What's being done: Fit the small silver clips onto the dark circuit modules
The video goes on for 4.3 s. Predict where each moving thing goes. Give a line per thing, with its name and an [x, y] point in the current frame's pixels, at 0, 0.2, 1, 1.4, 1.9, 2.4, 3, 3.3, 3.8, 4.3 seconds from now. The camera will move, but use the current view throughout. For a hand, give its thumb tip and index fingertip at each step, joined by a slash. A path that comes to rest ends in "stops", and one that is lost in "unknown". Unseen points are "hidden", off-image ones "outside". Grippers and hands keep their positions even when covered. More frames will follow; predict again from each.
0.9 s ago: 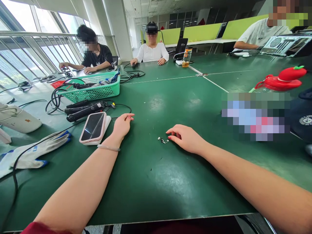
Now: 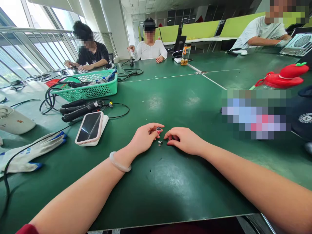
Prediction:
small dark circuit module: [159, 129] [161, 131] [164, 133] [165, 134] [166, 136] [156, 129] [159, 134] [162, 136] [163, 137] [157, 132]
left hand: [160, 131]/[163, 127] [161, 135]/[165, 127] [164, 137]/[169, 129] [163, 137]/[170, 130] [164, 139]/[170, 131] [157, 131]/[158, 127] [161, 137]/[161, 132] [164, 141]/[162, 135] [167, 143]/[164, 135] [159, 135]/[157, 130]
right hand: [167, 142]/[165, 141] [169, 138]/[167, 137] [169, 135]/[168, 133] [169, 136]/[170, 133] [169, 136]/[171, 131] [161, 143]/[160, 143] [169, 137]/[167, 140] [168, 137]/[167, 139] [167, 137]/[166, 139] [161, 146]/[159, 147]

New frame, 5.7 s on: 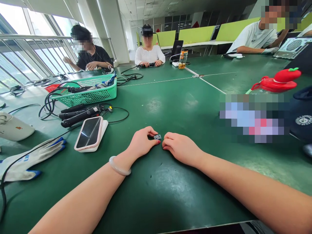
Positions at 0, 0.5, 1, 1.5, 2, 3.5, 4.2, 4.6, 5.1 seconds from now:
small dark circuit module: [157, 137] [162, 141] [163, 143] [157, 134] [163, 138] [165, 142] [164, 141] [163, 138] [134, 127]
small silver clip: hidden hidden hidden hidden [174, 145] [170, 138] [166, 140] [164, 138] hidden
left hand: [159, 141]/[157, 136] [166, 147]/[160, 142] [169, 149]/[162, 142] [162, 137]/[156, 135] [169, 145]/[161, 139] [168, 148]/[162, 142] [168, 147]/[162, 140] [166, 142]/[168, 136] [135, 129]/[138, 124]
right hand: [164, 146]/[166, 149] [168, 139]/[167, 143] [168, 140]/[166, 143] [167, 145]/[166, 143] [169, 138]/[166, 139] [176, 136]/[175, 140] [170, 140]/[168, 140] [164, 144]/[168, 142] [171, 134]/[174, 138]

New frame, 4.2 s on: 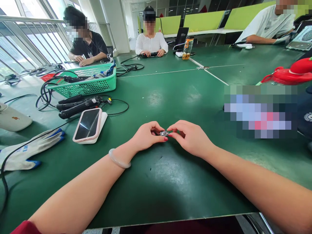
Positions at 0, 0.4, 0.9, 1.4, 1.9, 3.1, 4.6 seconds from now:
small dark circuit module: [164, 134] [163, 131] [134, 119] hidden hidden hidden hidden
left hand: [168, 140]/[162, 133] [166, 135]/[169, 129] [134, 121]/[138, 116] [119, 120]/[121, 120] [123, 121]/[124, 119] [160, 127]/[164, 126] [169, 138]/[172, 127]
right hand: [170, 133]/[168, 133] [164, 137]/[168, 136] [172, 127]/[174, 131] [175, 124]/[174, 128] [176, 125]/[172, 124] [168, 137]/[168, 141] [168, 133]/[170, 136]

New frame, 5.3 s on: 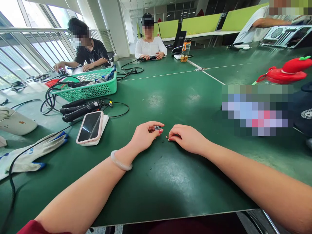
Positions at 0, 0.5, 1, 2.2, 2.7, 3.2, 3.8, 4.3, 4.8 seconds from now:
small dark circuit module: [157, 128] [159, 129] [160, 133] [159, 125] [161, 132] [162, 132] [161, 129] [162, 129] [163, 130]
left hand: [164, 130]/[164, 127] [161, 133]/[163, 127] [162, 137]/[163, 131] [163, 129]/[161, 123] [165, 138]/[161, 131] [168, 138]/[164, 131] stops
right hand: [170, 137]/[170, 141] [171, 138]/[170, 140] [170, 137]/[170, 140] [166, 138]/[169, 137] [169, 133]/[168, 135] [170, 132]/[167, 134] [169, 132]/[168, 133] [172, 130]/[167, 130] [173, 135]/[172, 139]

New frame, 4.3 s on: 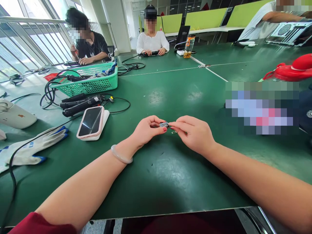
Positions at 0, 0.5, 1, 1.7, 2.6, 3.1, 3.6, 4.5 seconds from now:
small silver clip: [174, 133] [174, 133] [172, 134] [171, 127] [167, 128] hidden hidden hidden
left hand: [169, 130]/[165, 124] [169, 132]/[165, 125] [170, 136]/[166, 128] [171, 137]/[166, 130] [168, 132]/[168, 125] [158, 124]/[161, 119] unknown
right hand: [174, 126]/[169, 126] [175, 131]/[174, 136] [176, 134]/[174, 136] [176, 125]/[174, 129] [169, 130]/[170, 128] [167, 131]/[170, 128] [177, 123]/[179, 128] [167, 136]/[165, 130]

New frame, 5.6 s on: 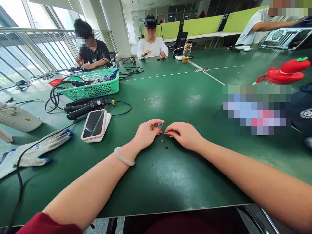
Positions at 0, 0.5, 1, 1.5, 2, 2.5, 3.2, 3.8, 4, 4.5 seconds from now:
small dark circuit module: [160, 126] [164, 128] [167, 129] [168, 131] [168, 130] [159, 126] [162, 129] [165, 132] stops
left hand: [160, 129]/[164, 122] [165, 132]/[166, 124] [167, 134]/[171, 124] [168, 135]/[173, 124] [168, 136]/[172, 122] [162, 129]/[164, 126] [164, 132]/[163, 126] [168, 136]/[164, 130] [171, 138]/[165, 131] [171, 139]/[166, 132]
right hand: [168, 132]/[166, 135] [172, 126]/[171, 128] [170, 130]/[171, 125] [170, 129]/[173, 124] [169, 131]/[169, 124] [172, 134]/[172, 134] [175, 134]/[176, 137] [174, 132]/[174, 135] [172, 131]/[171, 134] [170, 133]/[170, 135]

